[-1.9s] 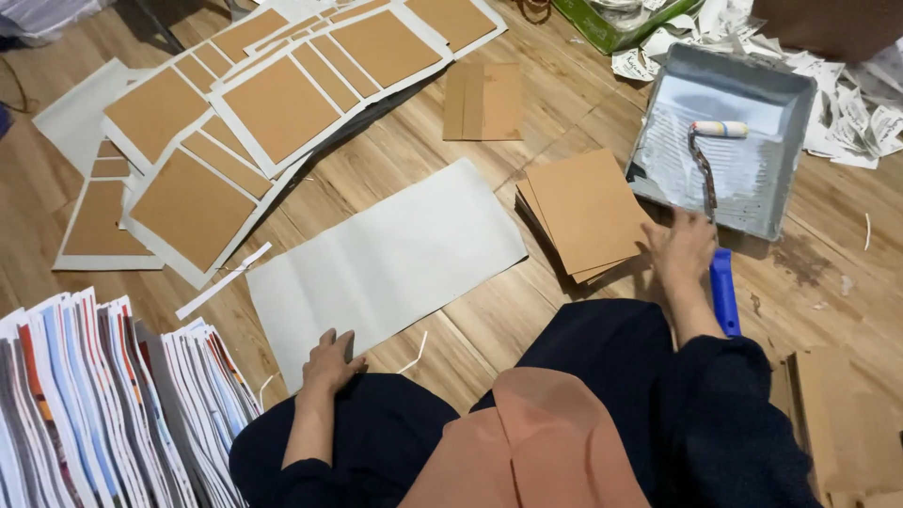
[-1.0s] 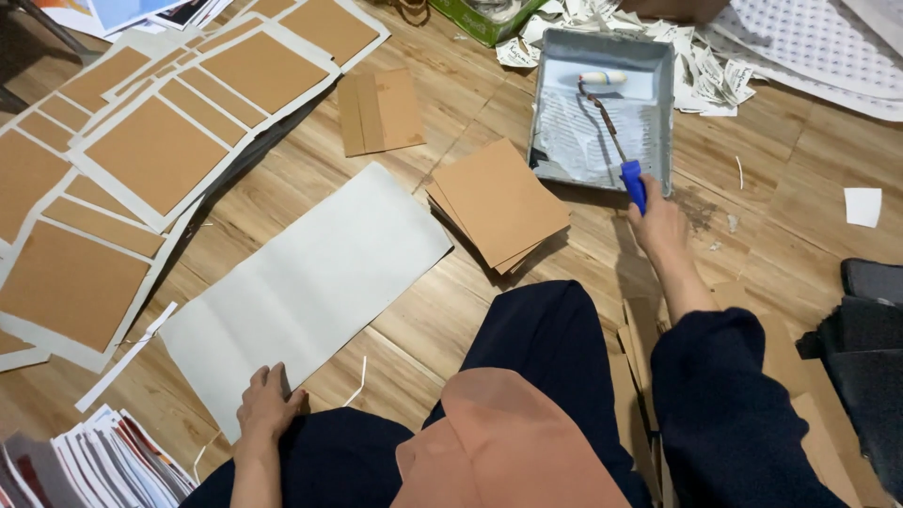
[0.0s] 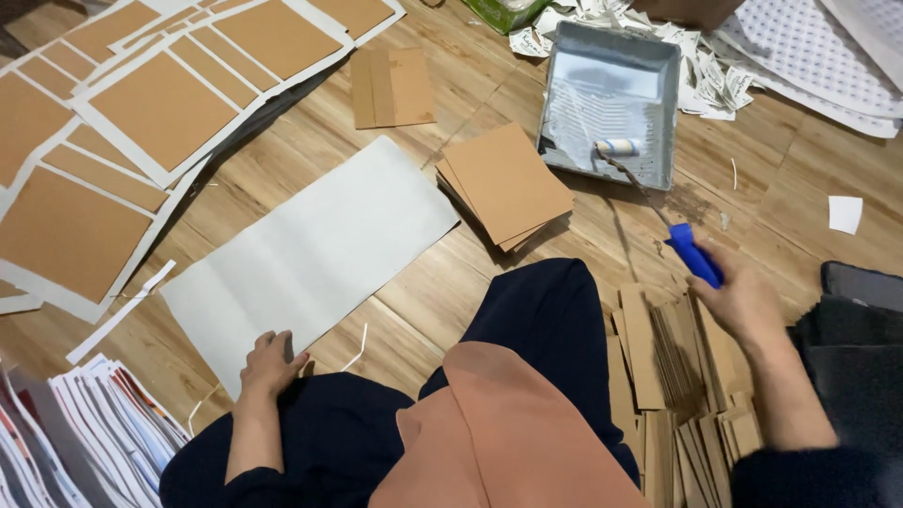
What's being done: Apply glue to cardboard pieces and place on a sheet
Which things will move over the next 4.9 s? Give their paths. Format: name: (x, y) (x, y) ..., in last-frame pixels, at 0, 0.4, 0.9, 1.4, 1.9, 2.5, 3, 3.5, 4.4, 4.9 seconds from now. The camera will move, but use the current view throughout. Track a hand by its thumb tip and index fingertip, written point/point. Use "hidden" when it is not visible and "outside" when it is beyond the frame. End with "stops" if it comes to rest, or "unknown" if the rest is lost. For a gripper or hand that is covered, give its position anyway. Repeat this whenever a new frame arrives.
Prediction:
paint roller with blue handle: (655, 209) (619, 279) (570, 229) (580, 231) (569, 215) (543, 270) (506, 241) (548, 242) (611, 315) (608, 319)
right hand: (689, 280)/(696, 238) (695, 384)/(689, 320) (622, 305)/(616, 257) (633, 309)/(626, 263) (617, 288)/(611, 244) (606, 360)/(595, 313) (562, 313)/(556, 278) (622, 335)/(616, 292) (709, 415)/(695, 355) (713, 417)/(696, 368)

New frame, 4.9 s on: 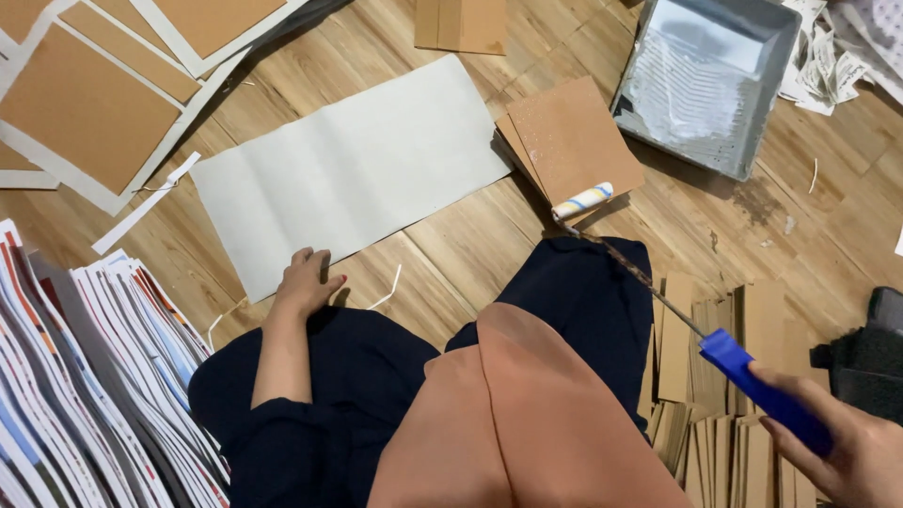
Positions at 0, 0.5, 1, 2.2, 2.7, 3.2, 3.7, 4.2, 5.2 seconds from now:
paint roller with blue handle: (672, 306) (665, 298) (676, 311) (744, 280) (714, 290) (694, 283) (671, 318) (609, 173) (683, 261)
left hand: (342, 278)/(328, 256) (339, 276)/(322, 252) (338, 273)/(323, 248) (331, 271)/(315, 249) (328, 272)/(312, 252) (326, 271)/(309, 251) (329, 270)/(312, 248) (318, 275)/(298, 256) (477, 247)/(480, 241)
right hand: (765, 425)/(759, 374) (756, 412)/(753, 359) (781, 434)/(772, 377) (819, 396)/(824, 342) (781, 404)/(787, 356) (768, 406)/(772, 345) (749, 439)/(744, 373) (655, 253)/(656, 209) (738, 371)/(745, 317)

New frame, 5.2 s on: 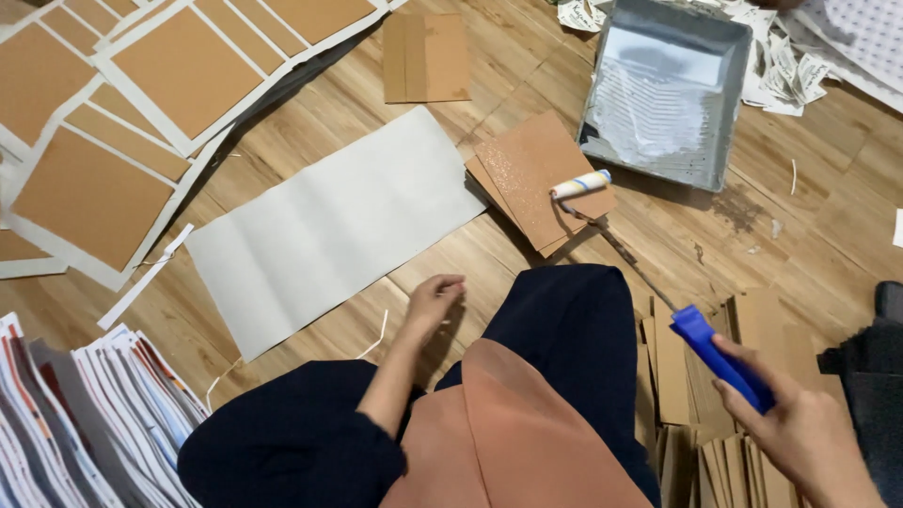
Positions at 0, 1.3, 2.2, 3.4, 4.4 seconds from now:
paint roller with blue handle: (652, 286) (671, 171) stops
brown cardboard panel: (545, 179) (548, 166) (277, 200) (258, 257) (256, 257)
left hand: (460, 287)/(464, 280) (537, 242)/(531, 246) (291, 263)/(295, 261) (248, 305)/(248, 306) (245, 306)/(246, 305)
right hand: (722, 394)/(722, 336) (515, 220)/(530, 203) (354, 179)/(359, 182) (336, 247)/(343, 246) (335, 249)/(344, 248)

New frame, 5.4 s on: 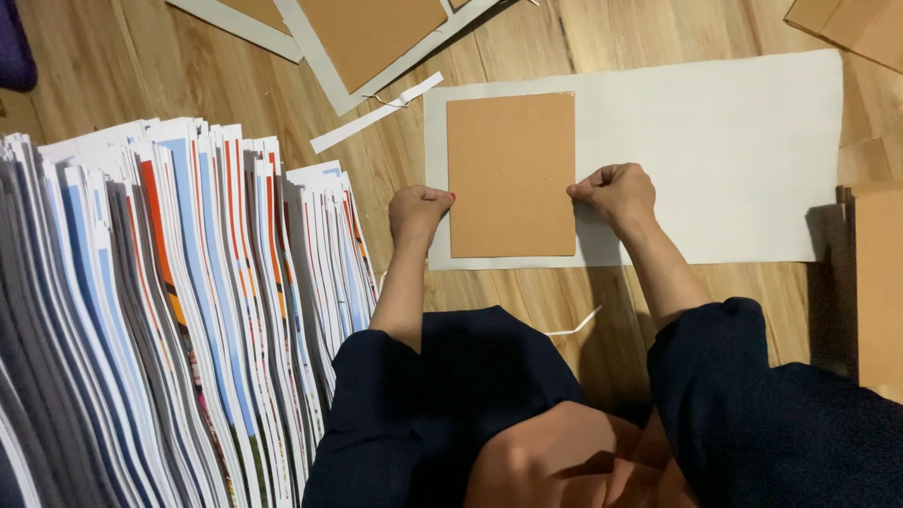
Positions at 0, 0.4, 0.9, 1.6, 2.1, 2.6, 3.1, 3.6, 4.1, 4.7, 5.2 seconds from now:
narrow cardboard strip: (847, 17) (847, 17) (847, 17) (847, 17) (847, 17) (847, 17) (847, 17) (847, 17) outside outside (700, 177)
left hand: (449, 199)/(446, 197) (450, 200)/(446, 198) (449, 200)/(446, 198) (449, 199)/(445, 198) (449, 199)/(445, 198) (435, 195)/(427, 194) (435, 176)/(404, 167) (437, 170)/(410, 162) (438, 169)/(411, 161) (451, 169)/(438, 156) (653, 198)/(641, 197)
right hand: (575, 188)/(584, 192) (573, 186)/(584, 191) (571, 187)/(583, 192) (573, 186)/(582, 191) (573, 185)/(583, 191) (557, 183)/(567, 188) (783, 47)/(814, 54) (805, 45)/(814, 54) (793, 30)/(845, 48) (831, 50)/(844, 62) (696, 241)/(691, 244)

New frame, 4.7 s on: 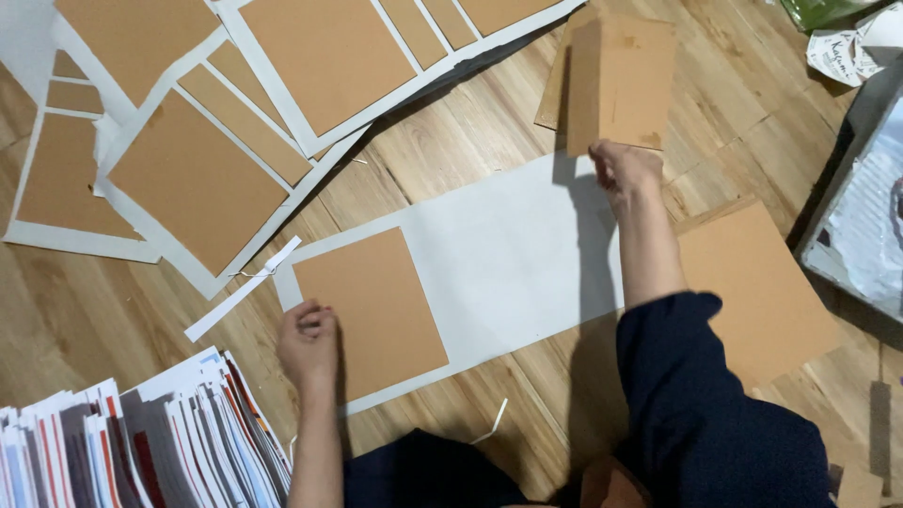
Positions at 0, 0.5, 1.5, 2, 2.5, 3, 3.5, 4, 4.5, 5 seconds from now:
narrow cardboard strip: (584, 87) (472, 271) (452, 297) (460, 260) (466, 251) (506, 225) (644, 88) (625, 116) stops
left hand: (331, 315)/(317, 306) (508, 294)/(500, 294) (455, 338)/(453, 332) (445, 360)/(419, 309) (450, 354)/(417, 308) (426, 352)/(383, 290) (348, 404)/(313, 323) (342, 410)/(307, 335) stops
right hand: (592, 147)/(606, 151) (545, 328)/(540, 334) (476, 318)/(483, 312) (482, 286)/(488, 288) (487, 280)/(492, 283) (522, 251)/(523, 254) (677, 134)/(665, 133) (361, 397)/(391, 327) (340, 405)/(367, 336) (334, 406)/(368, 336)

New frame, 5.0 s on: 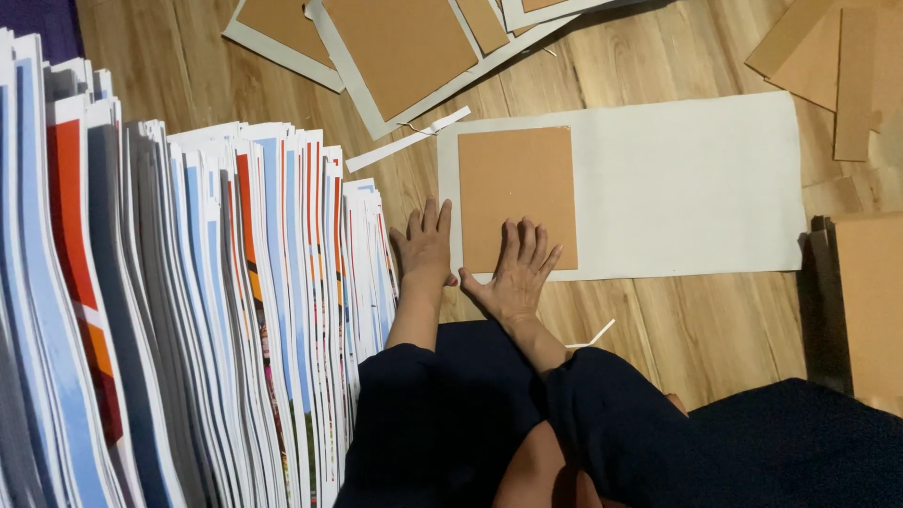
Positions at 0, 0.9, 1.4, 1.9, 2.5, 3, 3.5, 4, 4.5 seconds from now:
narrow cardboard strip: (854, 85) (854, 85) (858, 81) (848, 93) (599, 196) (593, 198) stops
left hand: (450, 286)/(448, 204) (451, 290)/(434, 228) (464, 214)/(440, 177) (470, 218)/(456, 186) (580, 274)/(573, 221) (579, 276)/(577, 224) stops
right hand: (455, 275)/(508, 222) outside (821, 134)/(860, 154) (850, 153)/(863, 158) (607, 246)/(607, 245) (610, 246)/(609, 247) stops

